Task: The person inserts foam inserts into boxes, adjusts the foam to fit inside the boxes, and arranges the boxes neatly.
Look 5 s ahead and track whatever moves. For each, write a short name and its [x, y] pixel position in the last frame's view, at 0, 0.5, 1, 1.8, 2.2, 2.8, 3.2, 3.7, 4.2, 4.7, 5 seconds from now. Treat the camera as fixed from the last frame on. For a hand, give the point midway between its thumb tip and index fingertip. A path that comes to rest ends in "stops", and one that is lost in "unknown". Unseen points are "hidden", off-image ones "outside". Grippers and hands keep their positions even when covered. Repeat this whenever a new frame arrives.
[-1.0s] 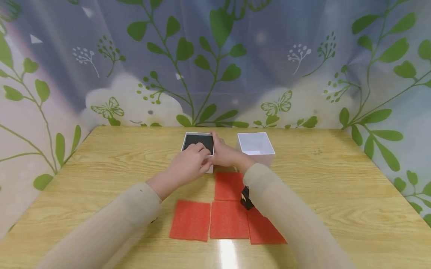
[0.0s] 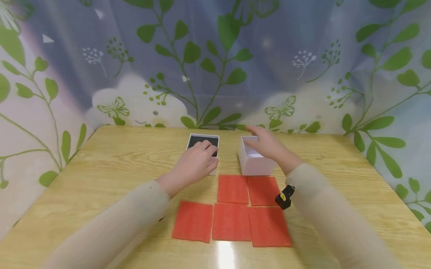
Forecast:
left hand: [217, 154] [250, 145] [249, 145] [246, 147] stops
right hand: [243, 133] [270, 136] [270, 142] [268, 144] [268, 144] [268, 144] [269, 146] [270, 156] [271, 163] [259, 190] [244, 201]

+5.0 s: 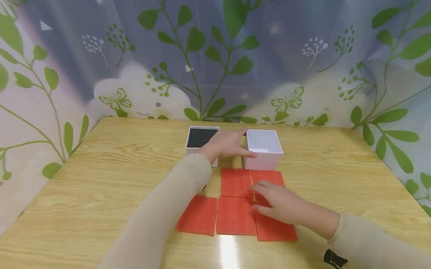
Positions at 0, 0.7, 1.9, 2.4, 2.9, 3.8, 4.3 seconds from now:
red foam square: [236, 216] [235, 217] [232, 213] [243, 205] [254, 191] [265, 159] [264, 150]
right hand: [249, 196] [231, 216] [225, 209] [238, 200] [249, 187] [260, 158] [259, 151]

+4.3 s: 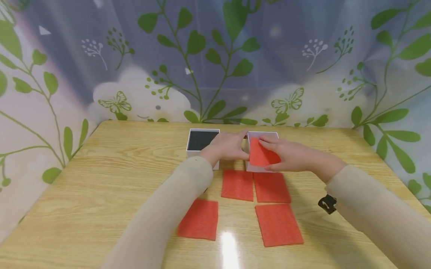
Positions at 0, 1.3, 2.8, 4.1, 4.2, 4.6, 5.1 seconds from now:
red foam square: [265, 152] [265, 143] stops
right hand: [260, 153] [266, 152] [263, 153] [271, 135] [272, 132] [270, 134] [269, 135]

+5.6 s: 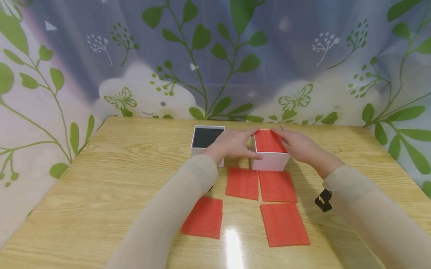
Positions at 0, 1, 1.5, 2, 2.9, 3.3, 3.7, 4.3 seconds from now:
right hand: [272, 134] [279, 138] [277, 140] [258, 139] [259, 150] [258, 151] [254, 154] [257, 158]

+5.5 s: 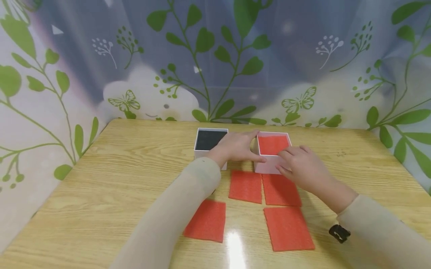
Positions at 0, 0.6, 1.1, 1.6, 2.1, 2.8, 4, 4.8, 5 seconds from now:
right hand: [275, 162] [273, 155] [271, 153] [268, 155] [277, 159] [269, 162] [235, 203] [207, 222] [204, 221]

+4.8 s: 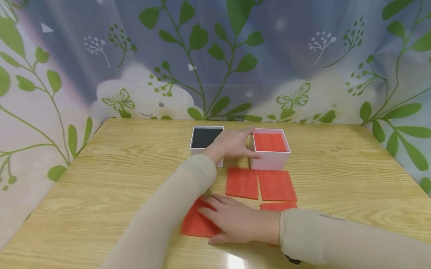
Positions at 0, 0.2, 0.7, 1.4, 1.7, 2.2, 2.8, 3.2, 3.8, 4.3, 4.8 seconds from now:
red foam square: [202, 217] [202, 217] [209, 221] [235, 218] [243, 214] [256, 199] [269, 186] [275, 173] [275, 161] [272, 156] [272, 151]
right hand: [204, 219] [201, 218] [207, 219] [231, 214] [239, 209] [252, 197] [262, 185] [267, 174] [269, 164] [271, 165] [271, 161]

